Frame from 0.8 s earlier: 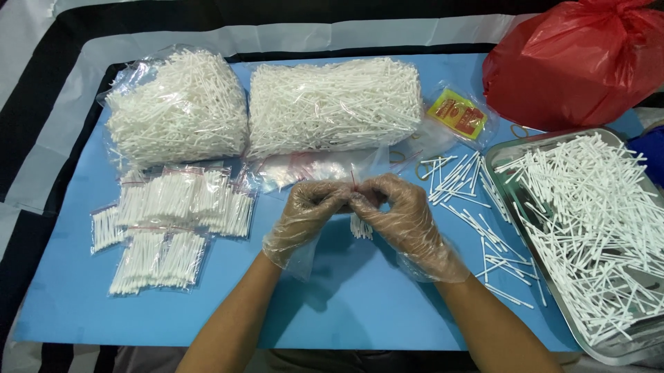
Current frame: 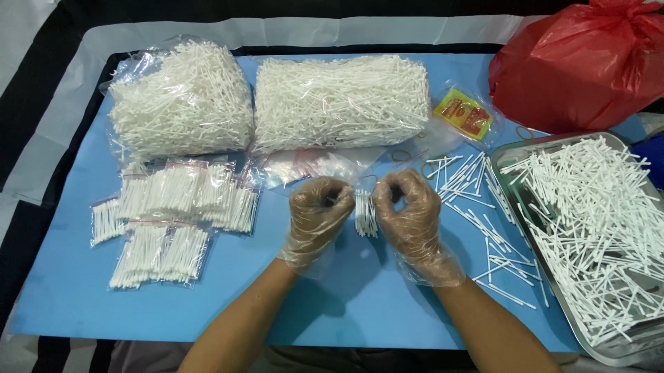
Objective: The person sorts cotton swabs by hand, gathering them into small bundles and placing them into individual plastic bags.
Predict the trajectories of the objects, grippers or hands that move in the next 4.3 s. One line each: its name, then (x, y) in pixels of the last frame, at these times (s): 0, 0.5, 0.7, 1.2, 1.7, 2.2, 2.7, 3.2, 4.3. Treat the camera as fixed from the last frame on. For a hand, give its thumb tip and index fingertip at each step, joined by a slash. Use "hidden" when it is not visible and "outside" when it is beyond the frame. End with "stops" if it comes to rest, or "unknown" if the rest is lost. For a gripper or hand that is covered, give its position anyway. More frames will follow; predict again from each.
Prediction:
small clear zip bag: (362, 186) (370, 188) (363, 188) (355, 191) (354, 193) (350, 194) (340, 199) (335, 190) (337, 195)
small bunch of cotton swabs: (366, 212) (366, 212) (366, 212) (366, 212) (366, 212) (366, 212) (366, 212) (365, 207) (377, 193)
left hand: (350, 187)/(351, 190) (365, 201)/(361, 165) (369, 206)/(366, 156) (370, 202)/(359, 170) (367, 199)/(359, 171) (371, 202)/(356, 174) (364, 205)/(356, 177) (354, 195)/(339, 165) (357, 199)/(347, 170)
right hand: (384, 180)/(384, 188) (374, 181)/(374, 181) (360, 188)/(365, 183) (359, 190)/(360, 192) (354, 200)/(355, 189) (355, 192)/(353, 181) (346, 212)/(341, 192) (359, 222)/(378, 219) (383, 196)/(380, 194)

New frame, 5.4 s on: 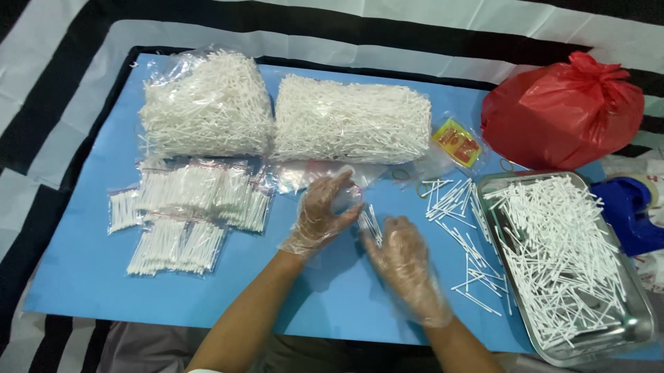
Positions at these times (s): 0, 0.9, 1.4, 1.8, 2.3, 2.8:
small clear zip bag: (348, 197) (353, 203) (363, 209) (363, 208) (362, 207) (358, 203)
small bunch of cotton swabs: (371, 225) (386, 209) (378, 200) hidden hidden hidden
left hand: (362, 201)/(352, 169) (368, 208)/(360, 173) (379, 218)/(374, 180) (377, 213)/(368, 176) (376, 213)/(367, 176) (373, 204)/(358, 175)
right hand: (355, 240)/(379, 233) (389, 212)/(389, 219) (378, 203)/(387, 209) (382, 213)/(367, 198) (390, 205)/(384, 197) (395, 242)/(393, 245)

